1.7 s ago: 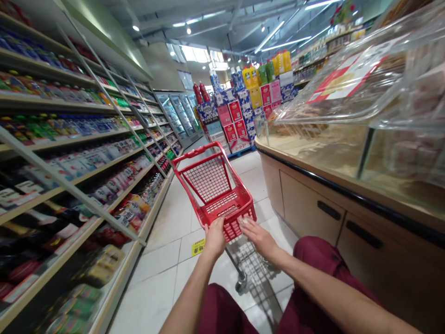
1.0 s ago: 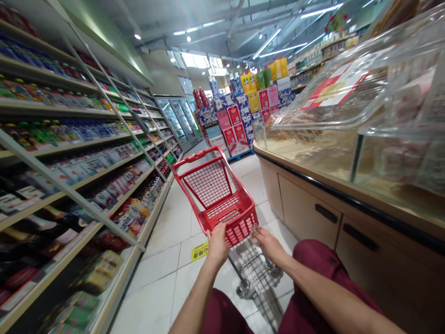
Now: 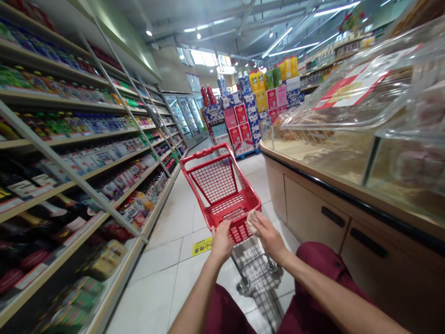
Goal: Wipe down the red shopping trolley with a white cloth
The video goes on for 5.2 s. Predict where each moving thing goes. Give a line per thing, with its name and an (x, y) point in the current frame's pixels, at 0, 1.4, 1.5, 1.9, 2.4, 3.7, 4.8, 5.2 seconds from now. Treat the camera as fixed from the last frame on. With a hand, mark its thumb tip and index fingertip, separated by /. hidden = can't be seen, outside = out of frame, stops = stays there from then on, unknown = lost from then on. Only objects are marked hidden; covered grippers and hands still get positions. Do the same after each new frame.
white cloth: (251, 221) (256, 216) (256, 227) (255, 238) (235, 216) (244, 212) (239, 211) (245, 206)
left hand: (226, 242)/(232, 221) (224, 242)/(227, 217) (223, 243)/(226, 218) (223, 243)/(227, 219) (228, 241)/(231, 220) (226, 235)/(230, 222) (232, 234)/(233, 219) (233, 233)/(234, 219)
right hand: (259, 231)/(249, 223) (258, 224)/(251, 221) (258, 230)/(251, 231) (258, 234)/(249, 234) (242, 223)/(234, 217) (250, 216)/(243, 212) (247, 213)/(238, 210) (252, 210)/(242, 205)

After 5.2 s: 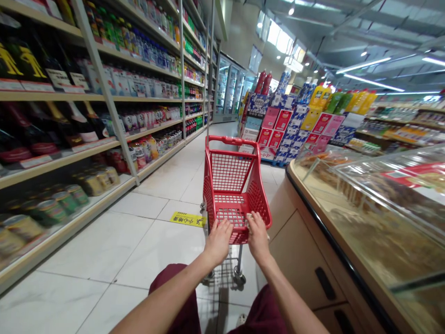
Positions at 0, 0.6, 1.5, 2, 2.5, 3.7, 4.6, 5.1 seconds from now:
white cloth: (249, 219) (260, 219) (251, 224) (248, 221) (249, 218) (251, 220) (264, 216) (252, 222)
left hand: (226, 239)/(233, 225) (226, 243)/(233, 224) (228, 242)/(234, 225) (229, 244)/(234, 225) (229, 244)/(235, 224) (227, 244)/(234, 225) (222, 228)/(227, 220) (233, 227)/(230, 232)
right hand: (254, 227)/(246, 216) (261, 228)/(255, 214) (259, 231)/(251, 226) (248, 231)/(245, 228) (254, 226)/(248, 217) (259, 228)/(253, 217) (257, 225)/(252, 213) (253, 227)/(250, 217)

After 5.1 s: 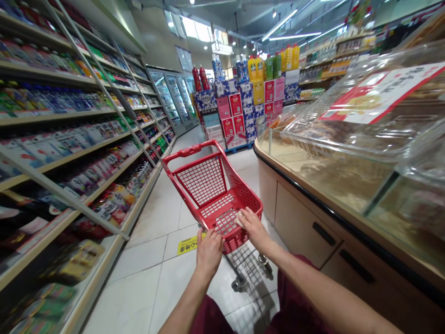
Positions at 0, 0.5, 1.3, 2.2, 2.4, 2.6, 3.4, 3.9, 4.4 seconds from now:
red shopping trolley: (215, 199) (216, 200) (212, 213) stops
white cloth: (241, 220) (267, 201) (256, 206) (257, 205) (266, 206) (260, 206) (267, 202) (276, 199) (262, 202)
left hand: (223, 236)/(224, 241) (231, 224)/(229, 212) (226, 231)/(225, 213) (219, 231)/(216, 212) (219, 231)/(216, 213) (220, 233)/(217, 214) (226, 235)/(222, 215) stops
right hand: (244, 223)/(237, 215) (271, 209)/(262, 201) (266, 214)/(254, 204) (265, 207)/(256, 198) (270, 207)/(261, 197) (270, 209)/(258, 199) (273, 207)/(262, 198) (275, 206)/(265, 197) (267, 210)/(259, 206)

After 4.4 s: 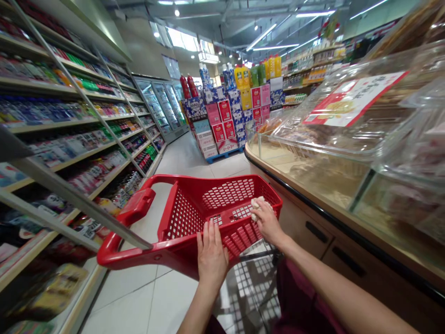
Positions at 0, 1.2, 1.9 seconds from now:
white cloth: (256, 207) (252, 211) (268, 201)
right hand: (261, 215)/(254, 211) (266, 217)/(253, 208) (272, 210)/(261, 199)

